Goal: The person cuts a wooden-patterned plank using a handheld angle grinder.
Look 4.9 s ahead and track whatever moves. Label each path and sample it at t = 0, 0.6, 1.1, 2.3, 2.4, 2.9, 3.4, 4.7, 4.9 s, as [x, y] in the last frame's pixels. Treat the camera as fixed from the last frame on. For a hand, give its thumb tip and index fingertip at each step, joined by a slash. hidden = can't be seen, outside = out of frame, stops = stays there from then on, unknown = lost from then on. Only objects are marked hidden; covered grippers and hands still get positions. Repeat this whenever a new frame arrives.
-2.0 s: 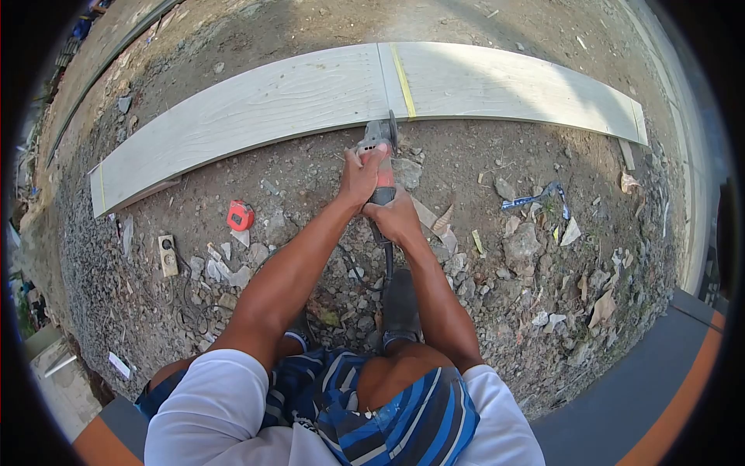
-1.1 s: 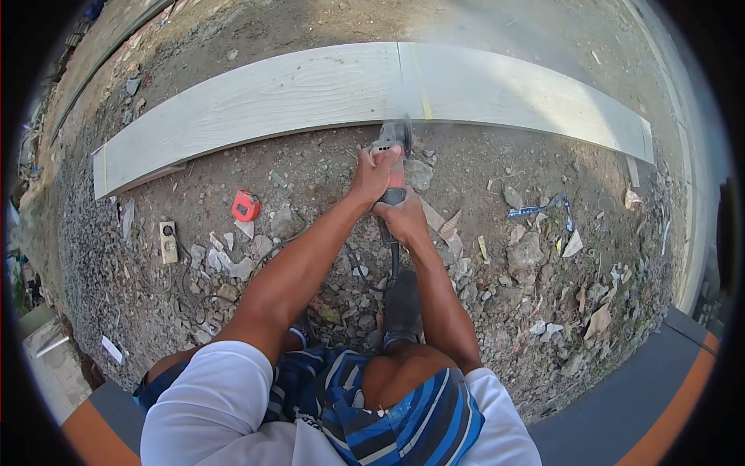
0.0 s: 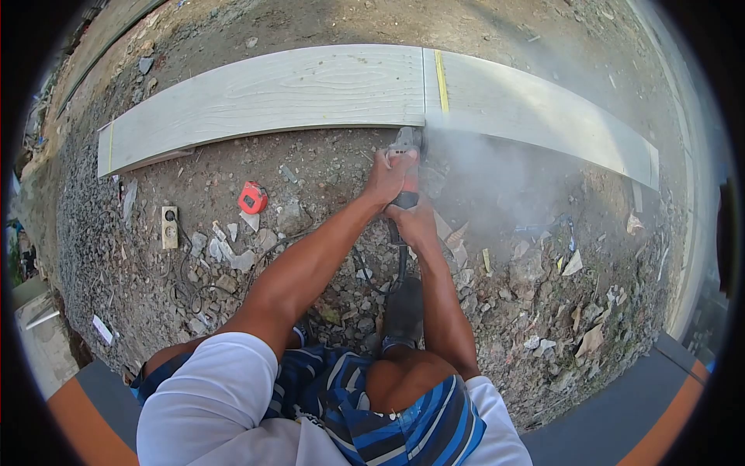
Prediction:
red and black angle grinder: [409, 175] [409, 173] [408, 173] [408, 173] [408, 174] [411, 174] [411, 172] [452, 209] [459, 221]
left hand: [415, 154]/[401, 155] [413, 151]/[399, 151] [411, 152]/[404, 155] [411, 152]/[402, 153] [411, 153]/[403, 154] [411, 152]/[403, 151] [415, 150]/[399, 146] [469, 211]/[443, 183] [479, 214]/[457, 191]
right hand: [384, 208]/[395, 196] [389, 208]/[394, 199] [387, 207]/[394, 198] [389, 206]/[395, 198] [389, 206]/[394, 199] [390, 207]/[394, 201] [391, 207]/[395, 199] [422, 249]/[441, 225] [449, 253]/[448, 233]

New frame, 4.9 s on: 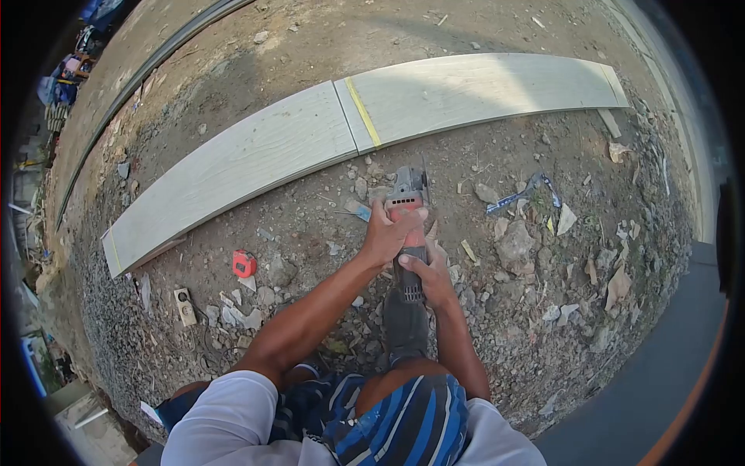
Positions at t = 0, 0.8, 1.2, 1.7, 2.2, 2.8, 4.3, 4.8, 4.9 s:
red and black angle grinder: [409, 226] [445, 193] [441, 185] [428, 167] [420, 142] [374, 5] [343, 47] stops
left hand: [423, 213]/[401, 198] [438, 225]/[419, 208] [438, 233]/[434, 240] [288, 108]/[267, 95] [283, 122]/[271, 112] [275, 118]/[265, 110] stops
right hand: [405, 258]/[406, 240] [439, 206]/[427, 202] [432, 192]/[428, 186] [417, 178]/[417, 175] [409, 154]/[412, 158] [364, 11]/[384, 26] [328, 48]/[351, 58] stops

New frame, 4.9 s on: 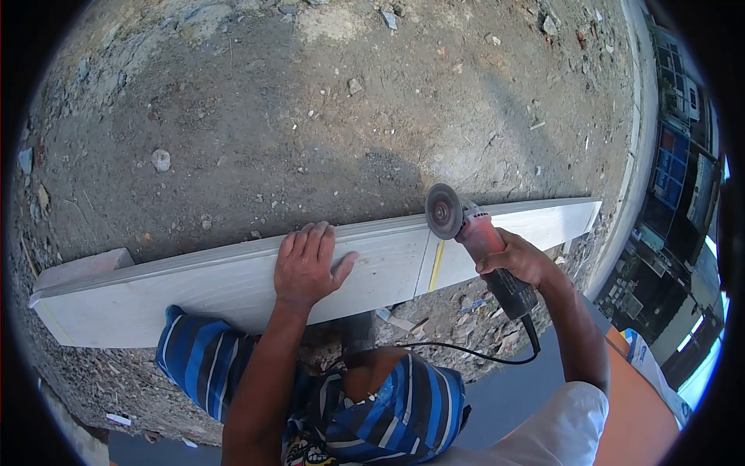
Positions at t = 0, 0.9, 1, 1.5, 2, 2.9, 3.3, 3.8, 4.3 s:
red and black angle grinder: [484, 243] [478, 243] [478, 242] [478, 240] [478, 235] [475, 223] [472, 217] [467, 215] [485, 230]
right hand: [481, 269]/[478, 250] [474, 265]/[473, 251] [474, 264]/[474, 251] [474, 259]/[477, 250] [473, 252]/[477, 248] [473, 238]/[474, 239] [469, 231]/[473, 233] [467, 230]/[473, 235] [488, 244]/[492, 247]

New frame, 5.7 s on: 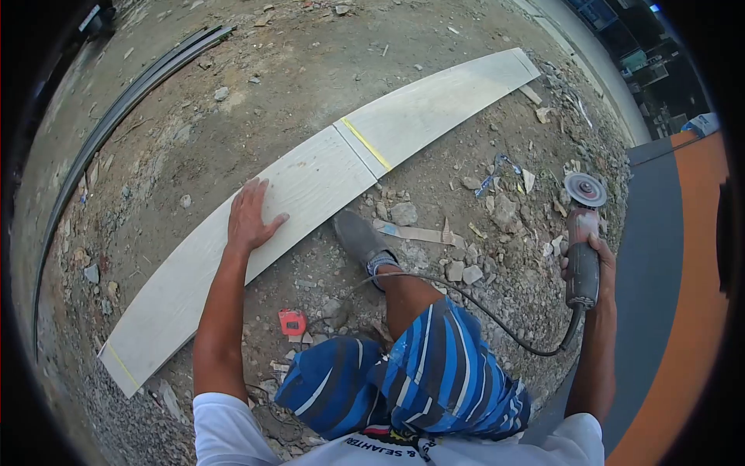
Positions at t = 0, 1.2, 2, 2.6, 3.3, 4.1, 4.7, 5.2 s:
red and black angle grinder: [583, 236] [530, 240] stops
pale wood-patterned plank piece: [232, 248] [232, 248] [232, 248] [232, 248] [232, 248] [232, 248] [232, 248] [241, 228]
left hand: [280, 213]/[259, 180] [329, 226]/[312, 187] [323, 225]/[308, 192] [324, 224]/[310, 191] [325, 222]/[313, 191] [324, 250]/[318, 219] [334, 247]/[316, 219] [329, 227]/[310, 208]
right hand: [593, 231]/[571, 238] [540, 243]/[522, 240] [533, 250]/[520, 253] [522, 251]/[521, 252] stops

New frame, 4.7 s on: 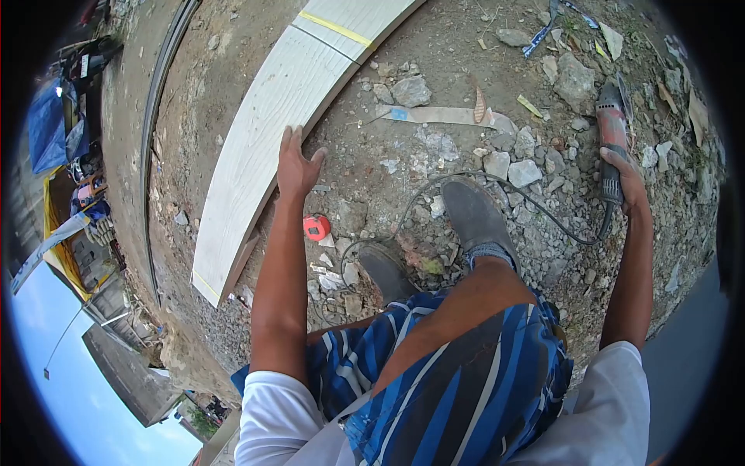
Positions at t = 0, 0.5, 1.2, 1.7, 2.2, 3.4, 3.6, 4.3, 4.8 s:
pale wood-patterned plank piece: [249, 158] [253, 150] [263, 156] [264, 170] [267, 170] [260, 170] [261, 167] stops
left hand: [322, 151]/[296, 127] [306, 132]/[284, 119] [276, 74]/[258, 82] [282, 83]/[266, 86] [291, 88]/[264, 84] [334, 111]/[307, 89] [333, 107]/[306, 86] [320, 96]/[294, 81] [280, 82]/[249, 83]

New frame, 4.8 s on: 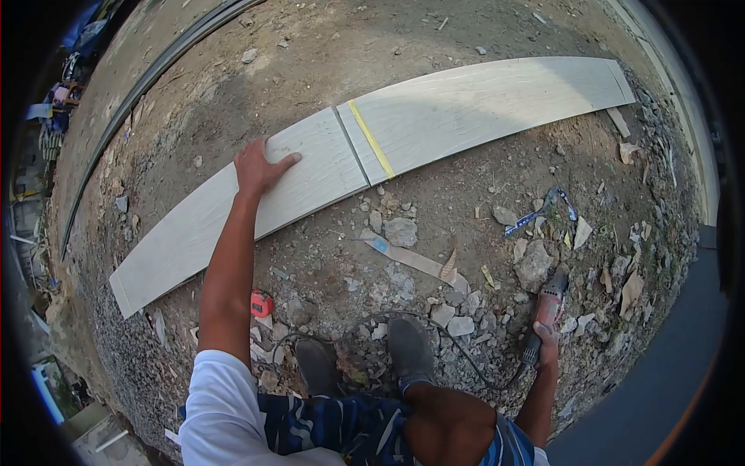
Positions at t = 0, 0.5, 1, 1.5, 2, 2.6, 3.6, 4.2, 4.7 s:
red and black angle grinder: [548, 312] [547, 312] [547, 312] [544, 311] [510, 267] [483, 270] [496, 293] [466, 258] [365, 212]
left hand: [295, 159]/[264, 138] [297, 158]/[265, 142] [305, 165]/[279, 143] [378, 250]/[357, 214] [485, 315]/[485, 293] [470, 336]/[465, 293] [491, 351]/[479, 313] [441, 299]/[431, 288] [354, 224]/[382, 231]
right hand: [537, 324]/[533, 324] [537, 324]/[535, 323] [537, 322]/[533, 322] [541, 322]/[532, 321] [437, 242]/[428, 241] [418, 248]/[402, 250] [495, 268]/[464, 267] [448, 275]/[445, 273] [368, 251]/[362, 239]

